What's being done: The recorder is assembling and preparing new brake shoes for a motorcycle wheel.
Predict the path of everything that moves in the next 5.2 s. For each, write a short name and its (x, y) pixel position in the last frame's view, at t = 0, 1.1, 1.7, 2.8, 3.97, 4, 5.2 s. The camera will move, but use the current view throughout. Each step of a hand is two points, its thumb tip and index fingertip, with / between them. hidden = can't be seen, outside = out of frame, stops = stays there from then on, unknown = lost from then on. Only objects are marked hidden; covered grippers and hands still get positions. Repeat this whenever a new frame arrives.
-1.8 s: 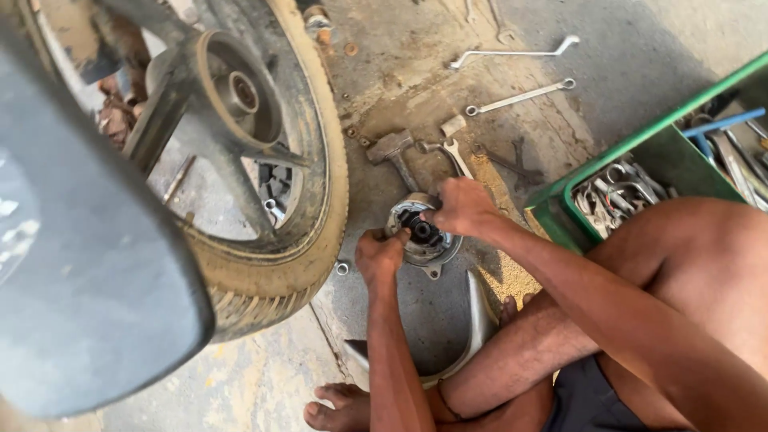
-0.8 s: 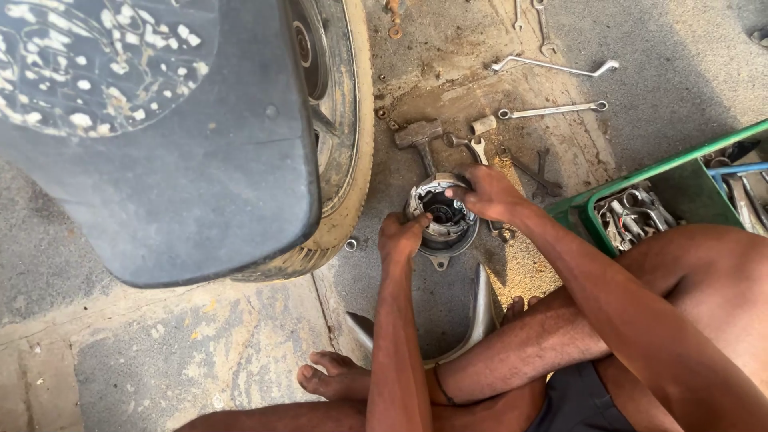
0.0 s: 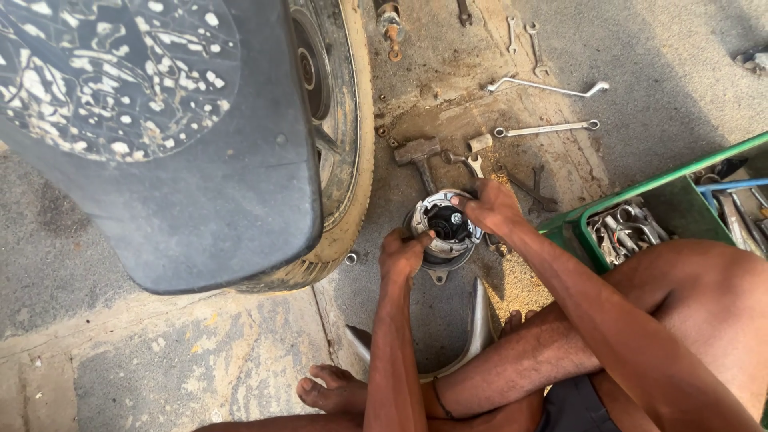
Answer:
silver brake shoe pair with springs: (446, 223) (437, 225) (454, 227) (425, 224) (430, 227) (430, 227) (423, 228)
left hand: (433, 234)/(419, 235) (419, 219)/(412, 215) (435, 233)/(433, 237) (416, 235)/(414, 243) (414, 236)/(411, 241) (415, 236)/(414, 241) (417, 240)/(405, 251)
right hand: (452, 200)/(463, 202) (454, 209)/(460, 208) (457, 205)/(474, 211) (433, 206)/(439, 180) (420, 207)/(435, 202) (422, 207)/(435, 202) (418, 215)/(445, 208)

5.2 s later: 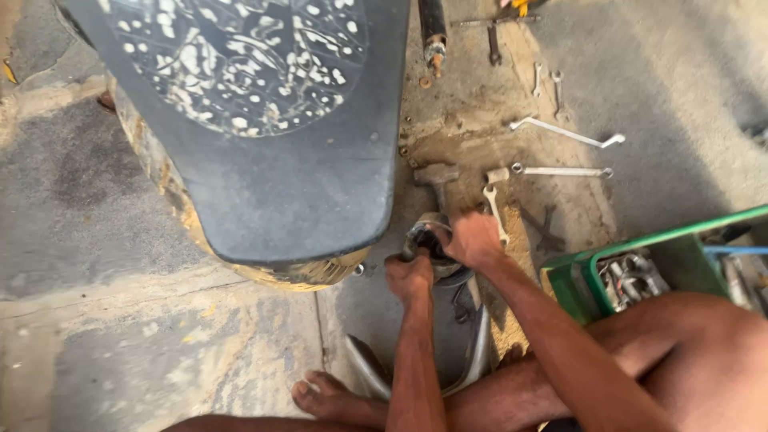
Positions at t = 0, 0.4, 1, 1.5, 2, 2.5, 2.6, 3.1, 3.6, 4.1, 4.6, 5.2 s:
silver brake shoe pair with springs: (430, 241) (427, 243) (430, 242) (432, 241) (430, 240) (427, 248) (431, 255) (431, 258) (433, 253) (437, 261) (429, 261) (444, 255)
round dark brake backing plate: (444, 260) (443, 261) (445, 262) (446, 263) (447, 270) (446, 272) (448, 278) (447, 277) (448, 273) (451, 280) (447, 281) (453, 268)
right hand: (428, 228)/(453, 224) (426, 236)/(450, 224) (432, 229)/(454, 218) (435, 226)/(461, 232) (432, 229)/(456, 213) (442, 244)/(456, 241) (445, 249)/(459, 248) (429, 237)/(456, 244) (432, 230)/(461, 245) (426, 233)/(457, 234) (425, 237)/(458, 246) (431, 228)/(470, 226)

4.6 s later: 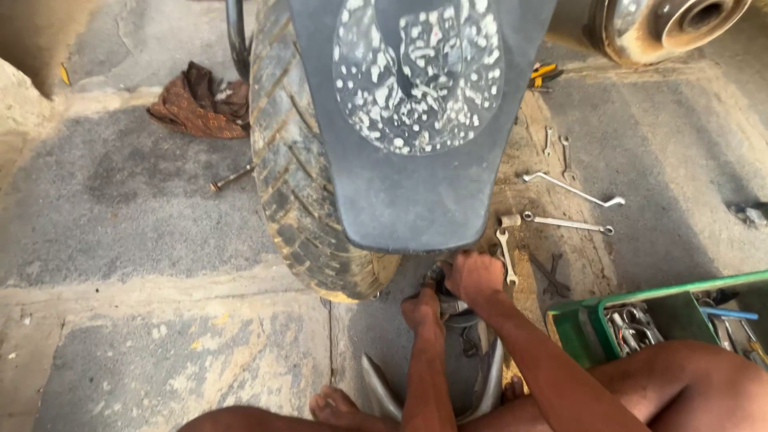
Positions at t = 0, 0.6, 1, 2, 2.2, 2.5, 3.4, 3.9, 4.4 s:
silver brake shoe pair with springs: (442, 286) (455, 281) (463, 281) (455, 285) (455, 284) (453, 284) (454, 291) (452, 292) (460, 289)
round dark brake backing plate: (457, 306) (462, 294) (468, 291) (466, 296) (465, 295) (464, 296) (467, 300) (464, 301) (466, 293)
left hand: (430, 273)/(433, 277) (425, 267)/(426, 278) (425, 272)/(424, 282) (440, 279)/(442, 288) (441, 281)/(444, 289) (441, 280)/(439, 287) (435, 286)/(433, 296) (439, 292)/(440, 309) (442, 292)/(439, 306)
right hand: (441, 261)/(470, 273) (448, 253)/(482, 256) (455, 255)/(486, 248) (447, 258)/(476, 260) (447, 260)/(467, 263) (453, 263)/(461, 252) (443, 262)/(463, 269) (445, 268)/(465, 267) (449, 266)/(459, 266)

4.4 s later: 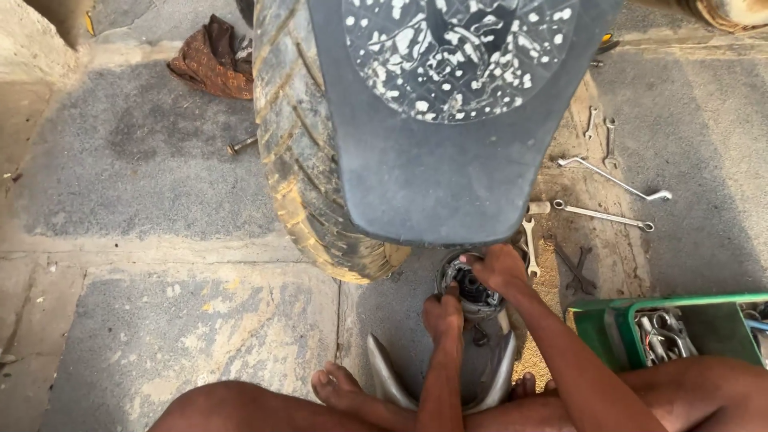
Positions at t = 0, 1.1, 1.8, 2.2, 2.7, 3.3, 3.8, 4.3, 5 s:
silver brake shoe pair with springs: (470, 283) (452, 305) (458, 304) (455, 302) (460, 312) (456, 331) (461, 350) (469, 360) (472, 370)
left hand: (451, 284)/(448, 298) (408, 278)/(430, 288) (416, 273)/(431, 291) (416, 267)/(420, 287) (443, 279)/(438, 284) (436, 301)/(432, 298) (443, 316)/(441, 314) (454, 324)/(451, 324) (464, 325)/(460, 332)
right hand: (461, 258)/(472, 259) (437, 276)/(446, 290) (445, 279)/(452, 283) (445, 281)/(449, 277) (457, 285)/(451, 283) (494, 302)/(444, 322) (485, 341)/(462, 336) (484, 351)/(462, 339) (479, 382)/(470, 362)

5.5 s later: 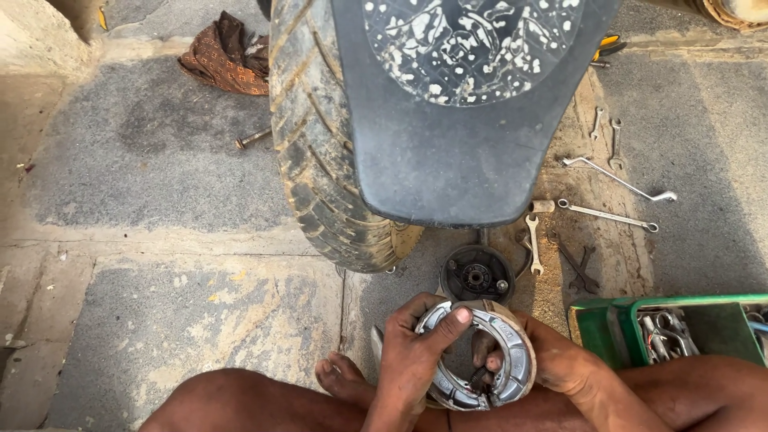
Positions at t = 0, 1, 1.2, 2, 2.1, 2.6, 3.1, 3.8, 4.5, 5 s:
silver brake shoe pair with springs: (476, 354) (468, 343) (472, 345) (470, 322) (465, 324) (446, 336) (428, 349) (434, 358) stops
left hand: (468, 311)/(464, 319) (436, 298)/(444, 302) (439, 298)/(452, 308) (418, 290)/(436, 289) (419, 293)/(437, 288) (423, 314)/(455, 312) (415, 296)/(451, 324) (426, 302)/(452, 332) (428, 307)/(453, 334) (420, 305)/(431, 328)
right hand: (490, 362)/(471, 332) (494, 359)/(482, 347) (482, 359)/(474, 352) (489, 335)/(472, 316) (488, 335)/(471, 314) (475, 343)/(468, 341) (451, 364)/(454, 369) (451, 372)/(453, 376) (455, 375)/(456, 376) (453, 360)/(447, 359)

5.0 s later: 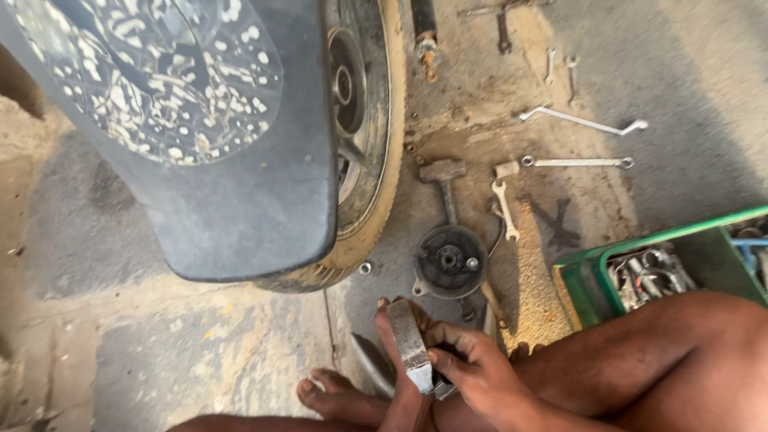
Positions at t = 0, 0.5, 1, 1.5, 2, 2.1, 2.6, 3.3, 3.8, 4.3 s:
silver brake shoe pair with springs: (415, 348) (428, 315) (415, 316) (410, 283) (419, 302) (420, 302) (422, 300) (425, 303) (427, 308) (427, 314)
left hand: (397, 301)/(415, 320) (374, 284)/(408, 316) (361, 288)/(391, 312) (351, 285)/(374, 271) (406, 277)/(403, 286) (403, 275)/(403, 286) (402, 273)/(405, 284) (400, 278)/(407, 274) (399, 282)/(407, 276) (391, 289)/(407, 280)
right hand: (426, 355)/(422, 354) (454, 311)/(438, 307) (467, 309)/(456, 292) (430, 285)/(423, 269) (436, 293)/(438, 265) (437, 297)/(439, 264) (434, 294)/(456, 257) (455, 293)/(455, 263) (442, 302)/(452, 265) (440, 305)/(451, 283)

